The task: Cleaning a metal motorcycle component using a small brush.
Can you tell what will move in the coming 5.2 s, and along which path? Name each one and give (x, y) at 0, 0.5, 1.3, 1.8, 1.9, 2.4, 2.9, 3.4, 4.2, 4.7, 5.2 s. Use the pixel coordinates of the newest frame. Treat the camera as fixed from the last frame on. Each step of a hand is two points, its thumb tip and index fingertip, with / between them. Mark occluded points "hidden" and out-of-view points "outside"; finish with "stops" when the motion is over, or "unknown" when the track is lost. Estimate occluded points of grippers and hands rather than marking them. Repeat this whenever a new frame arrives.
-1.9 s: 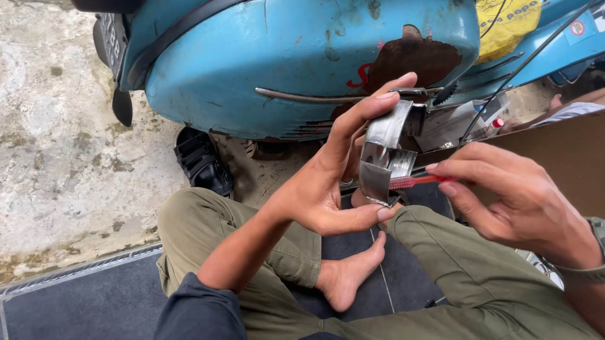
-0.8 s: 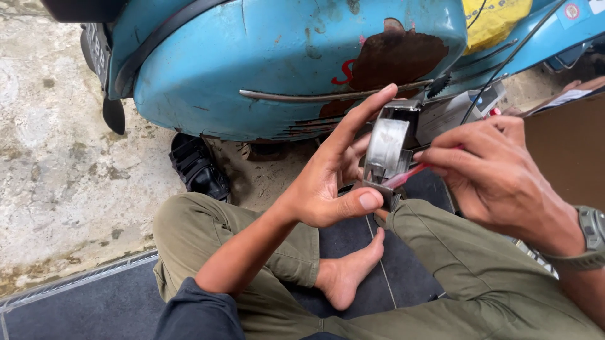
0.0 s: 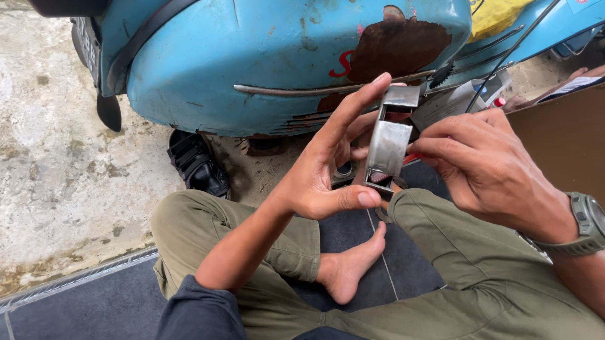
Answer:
round metal clutch basket: (390, 142) (382, 144) (379, 151) (392, 158) (393, 159) (391, 162) (396, 162) (395, 154) (395, 157) stops
red toothbrush: (416, 157) (425, 155) (438, 139) (456, 131) (449, 135) (446, 133) (449, 139) (447, 140) (461, 135) (460, 141) (455, 143)
left hand: (378, 202)/(381, 82) (360, 215)/(372, 72) (353, 222)/(369, 85) (364, 226)/(388, 98) (365, 227)/(392, 97) (362, 229)/(386, 98) (366, 225)/(395, 99) (371, 215)/(391, 95) stops
right hand: (435, 161)/(416, 152) (436, 161)/(422, 154) (440, 153)/(415, 142) (451, 141)/(434, 133) (447, 152)/(424, 140) (444, 151)/(427, 145) (449, 159)/(426, 146) (443, 162)/(421, 152) (454, 154)/(433, 139) (449, 159)/(431, 145) (445, 163)/(427, 150)

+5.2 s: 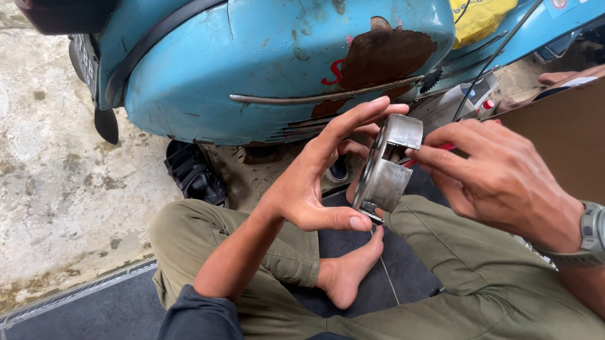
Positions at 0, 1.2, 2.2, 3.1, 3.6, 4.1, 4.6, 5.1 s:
red toothbrush: (446, 146) (448, 141) (447, 140) (443, 146) (442, 146) (452, 140) (448, 138) (453, 134)
left hand: (368, 224)/(383, 105) (366, 230)/(380, 106) (365, 229)/(377, 101) (362, 230)/(377, 102) (363, 230)/(377, 103) (364, 228)/(378, 104) (363, 227)/(372, 100) (359, 222)/(367, 99)
right hand: (437, 166)/(419, 154) (442, 162)/(422, 147) (437, 161)/(424, 147) (432, 167)/(415, 152) (431, 167)/(411, 154) (437, 160)/(422, 142) (428, 158)/(413, 144) (431, 154)/(415, 140)

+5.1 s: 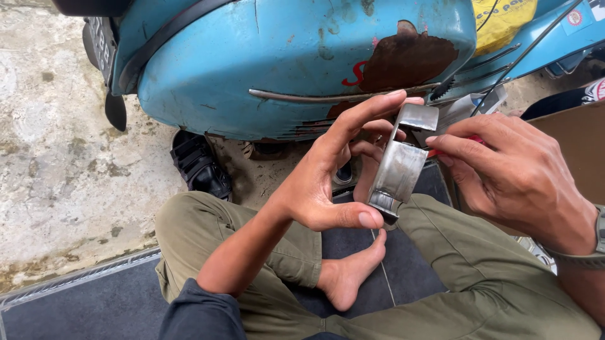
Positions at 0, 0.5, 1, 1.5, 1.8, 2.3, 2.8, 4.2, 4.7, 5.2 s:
round metal clutch basket: (404, 161) (400, 157) (399, 156) (401, 159) (400, 156) (400, 156) (400, 156) (390, 146) (390, 143) (406, 152)
red toothbrush: (475, 140) (474, 139) (471, 142) (473, 141) (473, 141) (477, 138) (483, 136) (482, 136) (475, 142) (462, 149)
left hand: (380, 223)/(395, 99) (378, 218)/(392, 96) (377, 214)/(389, 95) (382, 217)/(391, 98) (379, 216)/(389, 95) (381, 216)/(390, 96) (381, 212)/(393, 97) (369, 206)/(379, 90) (368, 208)/(384, 87) (378, 214)/(392, 102)
right hand: (449, 159)/(435, 144) (450, 157)/(437, 144) (449, 161)/(437, 148) (450, 159)/(436, 146) (451, 161)/(435, 146) (455, 158)/(441, 143) (460, 155)/(444, 139) (458, 153)/(444, 138) (456, 158)/(438, 145) (446, 168)/(429, 160)

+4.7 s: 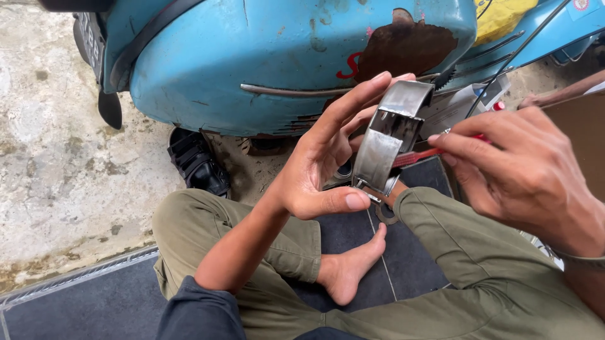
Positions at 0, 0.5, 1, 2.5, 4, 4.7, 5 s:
round metal clutch basket: (389, 141) (406, 150) (403, 156) (394, 152) (389, 147) stops
red toothbrush: (477, 138) (464, 145) (462, 143) (497, 129) (491, 131) stops
left hand: (367, 207)/(383, 83) (378, 213)/(390, 98) (376, 221)/(397, 97) (379, 216)/(398, 96) (384, 219)/(383, 82) stops
right hand: (457, 155)/(439, 141) (447, 164)/(430, 156) (448, 161)/(429, 152) (468, 148)/(451, 135) (465, 146)/(450, 134) (462, 152)/(449, 144) (464, 149)/(448, 137)

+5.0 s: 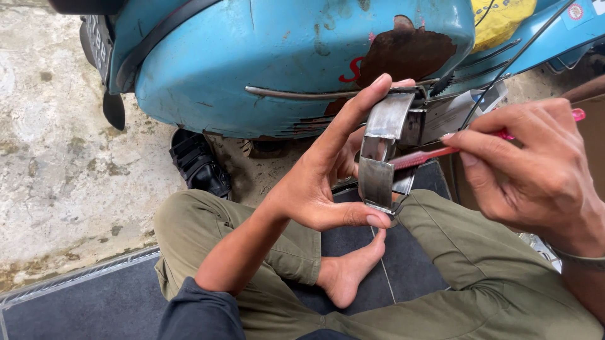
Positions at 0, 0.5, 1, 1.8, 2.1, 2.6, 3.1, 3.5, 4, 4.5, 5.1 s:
red toothbrush: (490, 139) (482, 142) (474, 150) (477, 145) (478, 143) (478, 144) (477, 147) stops
left hand: (384, 225)/(383, 83) (380, 227)/(380, 83) (382, 225)/(376, 86) (376, 230)/(375, 89) (376, 229)/(373, 90) (376, 232)/(375, 91) (376, 234)/(376, 91) (376, 234)/(380, 90) (375, 232)/(375, 90) (376, 236)/(375, 91) (374, 234)/(381, 95)
right hand: (465, 152)/(449, 141) (460, 158)/(446, 149) (460, 166)/(444, 154) (461, 159)/(445, 147) (461, 157)/(445, 142) (462, 157)/(446, 144) (459, 159)/(443, 147) (458, 166)/(442, 155) (458, 172)/(440, 157) (459, 160)/(442, 149) (458, 163)/(442, 152)

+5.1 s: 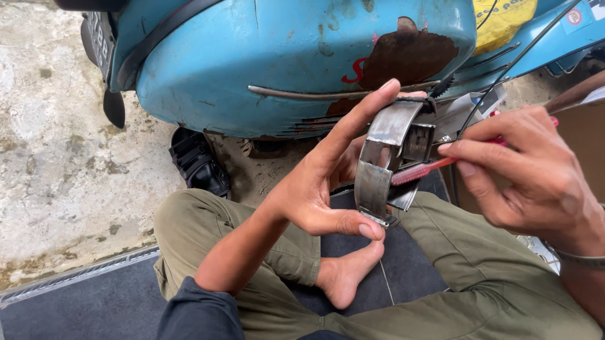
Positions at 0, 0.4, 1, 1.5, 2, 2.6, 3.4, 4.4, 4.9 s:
round metal clutch basket: (394, 159) (397, 161) (398, 165) (406, 152) (357, 137) (352, 151) (348, 160) (339, 161) (338, 160)
red toothbrush: (477, 150) (477, 152) (465, 161) (427, 167) (387, 163) (366, 168) (361, 176) stops
left hand: (377, 235)/(385, 94) (383, 238)/(396, 94) (395, 225)/(380, 112) (409, 187)/(378, 100) (317, 129)/(357, 88) (339, 157)/(346, 112) (345, 169)/(342, 123) (335, 170)/(334, 127) (331, 166)/(332, 126)
right hand: (462, 164)/(446, 152) (462, 166)/(447, 156) (460, 179)/(442, 164) (427, 175)/(418, 164) (389, 165)/(387, 161) (370, 168)/(365, 162) (356, 177)/(354, 172) stops

